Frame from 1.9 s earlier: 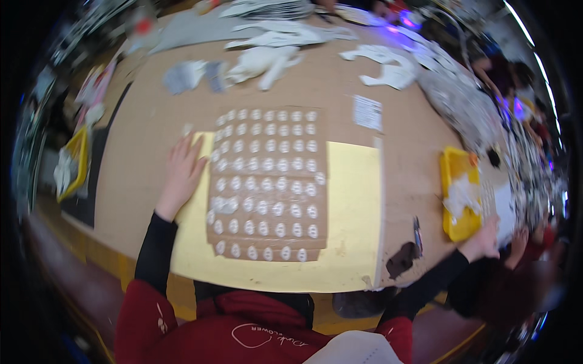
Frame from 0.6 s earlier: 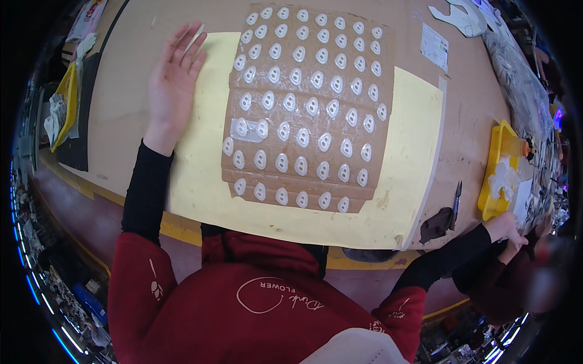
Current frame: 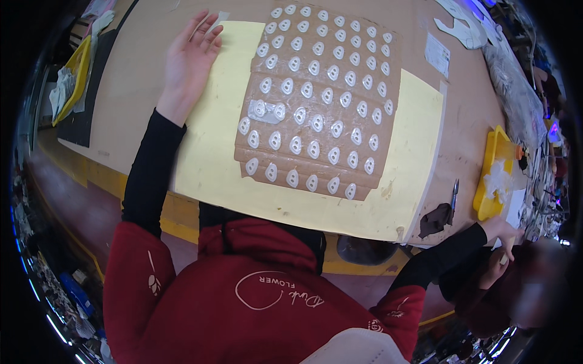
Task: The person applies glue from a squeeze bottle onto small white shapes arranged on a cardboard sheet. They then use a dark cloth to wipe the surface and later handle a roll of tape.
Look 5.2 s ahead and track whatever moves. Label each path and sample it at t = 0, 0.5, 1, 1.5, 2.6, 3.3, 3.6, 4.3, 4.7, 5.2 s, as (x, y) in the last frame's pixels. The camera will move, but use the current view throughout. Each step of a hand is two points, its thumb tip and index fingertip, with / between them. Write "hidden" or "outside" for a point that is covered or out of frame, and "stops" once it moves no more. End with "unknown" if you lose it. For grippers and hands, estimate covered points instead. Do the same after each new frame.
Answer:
roll of masking tape: hidden (505, 262) (373, 243) (351, 221) (369, 209) (380, 216) (388, 231) (392, 235) (430, 241) (468, 237)
small piece of masking tape: hidden hidden hidden hidden hidden hidden hidden (371, 265) (136, 225) (312, 196)
left hand: (191, 23)/(207, 14) (189, 90)/(210, 60) (334, 251)/(351, 217) (315, 215)/(325, 191) (338, 230)/(354, 211) (353, 218)/(353, 214) (372, 249)/(368, 246) (365, 265)/(340, 261) (105, 259)/(111, 259) (279, 172)/(246, 111)
right hand: (522, 236)/(517, 255) (503, 298)/(514, 280) (420, 255)/(409, 219) (405, 247)/(384, 201) (385, 209)/(397, 185) (357, 243)/(370, 234) (363, 254)/(378, 247) (384, 261)/(389, 248) (449, 266)/(447, 253) (464, 228)/(473, 229)

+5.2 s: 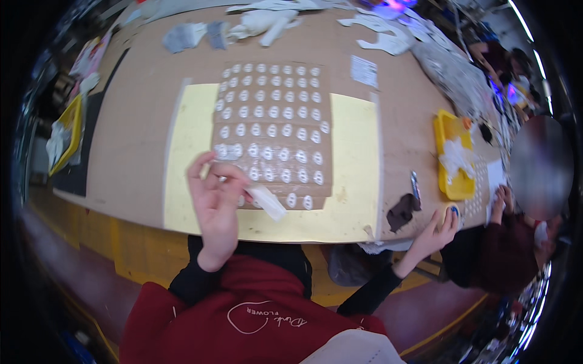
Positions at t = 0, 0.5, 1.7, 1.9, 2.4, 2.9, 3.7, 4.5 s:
small piece of masking tape: (266, 201) (280, 247) (276, 240) (274, 239) (288, 248) (289, 240) (286, 234) (288, 274)
left hand: (237, 186)/(209, 147) (274, 246)/(277, 236) (265, 240)/(267, 229) (267, 238)/(265, 204) (285, 247)/(290, 239) (279, 246)/(282, 241) (275, 239)/(278, 228) (284, 265)/(288, 247)
right hand: (438, 211)/(449, 209) (279, 251)/(278, 239) (278, 235)/(280, 226) (281, 240)/(284, 230) (294, 251)/(294, 243) (286, 244)/(292, 235) (283, 243)/(291, 234) (286, 276)/(288, 265)

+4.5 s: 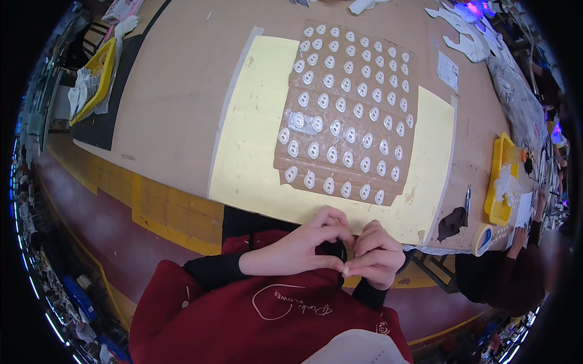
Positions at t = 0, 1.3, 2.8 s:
small piece of masking tape: (345, 271) (360, 206) (360, 183)
left hand: (342, 260)/(351, 242) (330, 235)/(334, 214) (340, 225)/(345, 193)
right hand: (342, 273)/(349, 262) (362, 211)/(369, 206) (366, 188)/(370, 184)

